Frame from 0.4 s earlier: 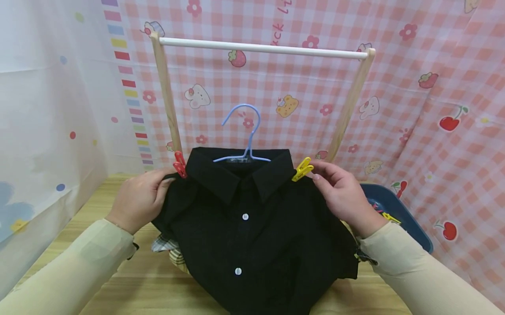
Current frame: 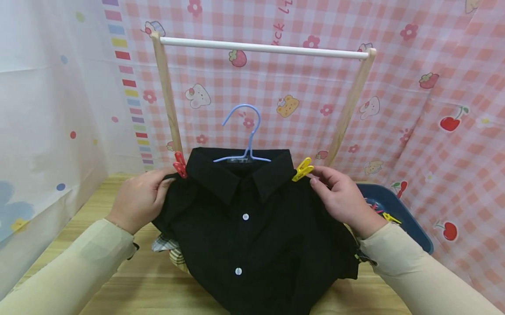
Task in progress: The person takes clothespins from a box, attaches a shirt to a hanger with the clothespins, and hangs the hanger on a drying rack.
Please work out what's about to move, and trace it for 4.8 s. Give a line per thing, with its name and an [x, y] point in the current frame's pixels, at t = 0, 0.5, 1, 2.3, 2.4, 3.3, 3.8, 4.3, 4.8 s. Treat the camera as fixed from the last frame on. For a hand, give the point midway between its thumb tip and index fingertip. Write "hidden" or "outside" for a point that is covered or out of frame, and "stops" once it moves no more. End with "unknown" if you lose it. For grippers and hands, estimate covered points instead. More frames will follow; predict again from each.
black button-up shirt: [254, 232] [254, 232] [255, 232] [266, 227] [269, 226] [291, 221] [296, 223] stops
light blue hanger: [249, 151] [250, 152] [251, 153] [278, 145] [282, 144] [323, 137] [330, 139] stops
yellow clothespin: [303, 169] [303, 172] [304, 173] [328, 167] [331, 167] [367, 164] [375, 166] stops
red clothespin: [180, 164] [181, 165] [182, 166] [214, 155] [219, 153] [265, 142] [274, 144] stops
left hand: [180, 174] [181, 175] [181, 176] [182, 174] [182, 174] [184, 185] [192, 195] stops
right hand: [304, 173] [299, 182] [300, 185] [322, 182] [325, 182] [360, 179] [368, 180] stops

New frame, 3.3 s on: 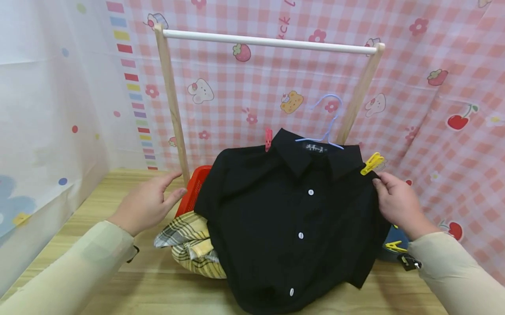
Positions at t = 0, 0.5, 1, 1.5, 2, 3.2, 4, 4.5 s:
light blue hanger: [327, 135] [335, 137] [337, 139] stops
yellow clothespin: [372, 163] [380, 165] [381, 167] [381, 167] stops
red clothespin: [268, 139] [277, 141] [279, 143] [278, 144] stops
left hand: [186, 181] [195, 191] [198, 195] [197, 194] [195, 196] [183, 198] [176, 199] [174, 199]
right hand: [365, 177] [372, 179] [374, 181] [374, 182] [373, 183] stops

